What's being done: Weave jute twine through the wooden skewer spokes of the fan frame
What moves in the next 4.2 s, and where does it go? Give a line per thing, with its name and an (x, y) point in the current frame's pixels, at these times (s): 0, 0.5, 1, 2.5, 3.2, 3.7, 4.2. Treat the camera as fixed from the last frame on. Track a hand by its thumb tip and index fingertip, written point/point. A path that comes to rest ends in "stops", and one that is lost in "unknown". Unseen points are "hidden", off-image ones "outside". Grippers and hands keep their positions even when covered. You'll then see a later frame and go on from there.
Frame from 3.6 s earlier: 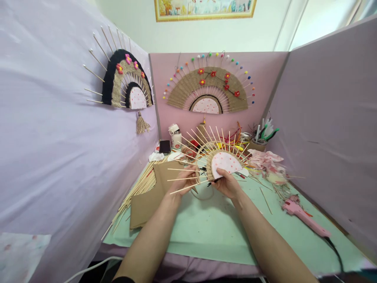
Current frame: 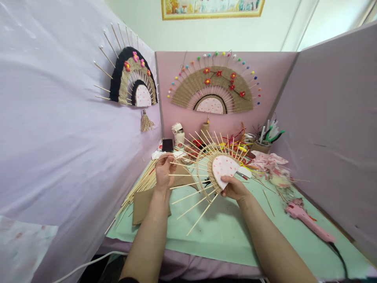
skewer fan frame with dotted half-circle: (215, 164) (214, 165) (212, 168) (212, 170) (209, 173) (208, 175) (219, 158)
jute twine strand: (185, 169) (183, 174) (192, 170) (181, 165) (179, 175) (187, 169) (194, 178)
left hand: (173, 157)/(171, 156) (169, 156)/(169, 158) (189, 163)/(190, 161) (173, 156)/(171, 156) (165, 154)/(165, 156) (191, 160)/(190, 162) (203, 169)/(205, 171)
right hand: (219, 178)/(215, 180) (220, 181)/(215, 183) (218, 186)/(212, 185) (219, 185)/(215, 186) (219, 190)/(213, 190) (218, 194)/(211, 194) (215, 174)/(210, 173)

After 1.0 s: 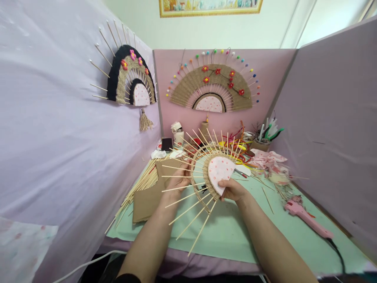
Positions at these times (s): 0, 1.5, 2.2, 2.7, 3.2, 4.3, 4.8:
skewer fan frame with dotted half-circle: (211, 167) (211, 169) (208, 172) (207, 174) (218, 157) (194, 173) (197, 175)
jute twine strand: (191, 169) (180, 165) (178, 174) (186, 168) (194, 177) hidden hidden
left hand: (188, 162)/(189, 160) (172, 155)/(170, 155) (164, 153)/(164, 156) (190, 159)/(190, 161) (202, 167)/(204, 170) (178, 156)/(182, 159) (180, 158)/(183, 160)
right hand: (218, 184)/(212, 184) (218, 183)/(214, 185) (218, 188)/(212, 189) (218, 192)/(210, 192) (214, 173)/(209, 171) unknown

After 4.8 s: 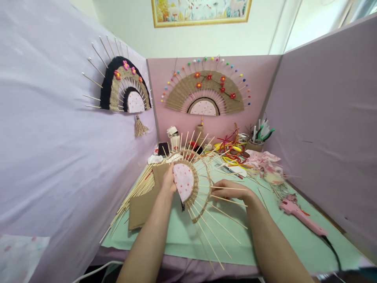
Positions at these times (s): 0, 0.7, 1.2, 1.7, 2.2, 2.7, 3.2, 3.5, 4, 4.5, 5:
skewer fan frame with dotted half-circle: (193, 178) (201, 187) (207, 185) (203, 186) (199, 183) (198, 182) (199, 183) (199, 183) (197, 178) (196, 178) (193, 175)
jute twine strand: hidden (212, 170) (217, 169) (215, 170) (218, 170) (225, 168) (228, 165) (228, 165) (222, 164) (217, 174) (217, 173)
left hand: (175, 162)/(179, 164) (184, 164)/(186, 169) (193, 175)/(193, 171) (189, 173)/(192, 172) (185, 171)/(188, 169) (184, 170)/(188, 167) (186, 171)/(188, 169) (186, 170)/(188, 168) (183, 168)/(186, 165) (182, 167)/(185, 165) (179, 166)/(181, 164)

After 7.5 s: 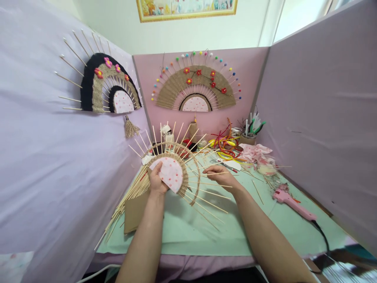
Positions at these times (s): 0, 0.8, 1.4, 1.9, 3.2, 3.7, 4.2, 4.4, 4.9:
skewer fan frame with dotted half-circle: (178, 167) (177, 166) (177, 166) (178, 167) (185, 204) stops
jute twine strand: (203, 172) (210, 166) (210, 166) (201, 181) (210, 196) stops
small coil of jute twine: hidden hidden hidden hidden hidden hidden hidden (201, 142) (216, 176)
left hand: (162, 163)/(164, 159) (161, 163)/(163, 160) (162, 163)/(164, 159) (162, 163)/(165, 160) (162, 196)/(157, 189) (189, 159)/(189, 158) (181, 147)/(177, 147) (198, 144)/(195, 146) (207, 168)/(202, 171)
right hand: (207, 174)/(204, 173) (221, 159)/(221, 159) (223, 159)/(223, 160) (203, 181)/(203, 182) (214, 180)/(211, 181) (213, 182)/(211, 182) stops

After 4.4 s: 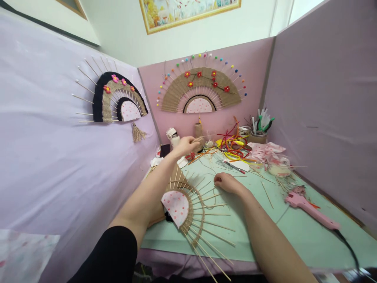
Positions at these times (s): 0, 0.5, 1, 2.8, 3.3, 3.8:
small coil of jute twine: (199, 144) (219, 178) stops
ball of jute twine: (184, 150) (184, 150) (184, 150) (253, 155) (298, 157) (308, 160)
left hand: (199, 145)/(196, 148) (210, 169)/(205, 172) (183, 146)/(181, 146) (201, 159)/(199, 154) (190, 142)/(191, 141) (179, 126)/(180, 125)
right hand: (217, 184)/(215, 184) (216, 184)/(215, 184) (221, 184)/(222, 186) (250, 152)/(255, 145) (294, 153)/(303, 150) (298, 154)/(306, 149)

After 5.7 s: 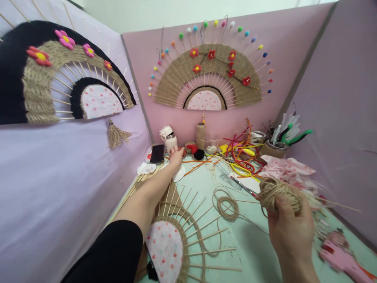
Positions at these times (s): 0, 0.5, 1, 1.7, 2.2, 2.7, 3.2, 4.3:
ball of jute twine: hidden hidden (261, 193) (238, 191) (254, 189) (276, 185) (248, 185) (224, 150)
small red yarn ball: (183, 153) (181, 153) (181, 156) (182, 164) (182, 164) (182, 164) (182, 164) hidden
left hand: (184, 154)/(185, 148) (185, 149)/(182, 147) (202, 163)/(194, 154) (239, 200)/(233, 181) (229, 193)/(228, 186) (243, 194)/(238, 178) (256, 197)/(247, 180) (223, 143)/(226, 139)

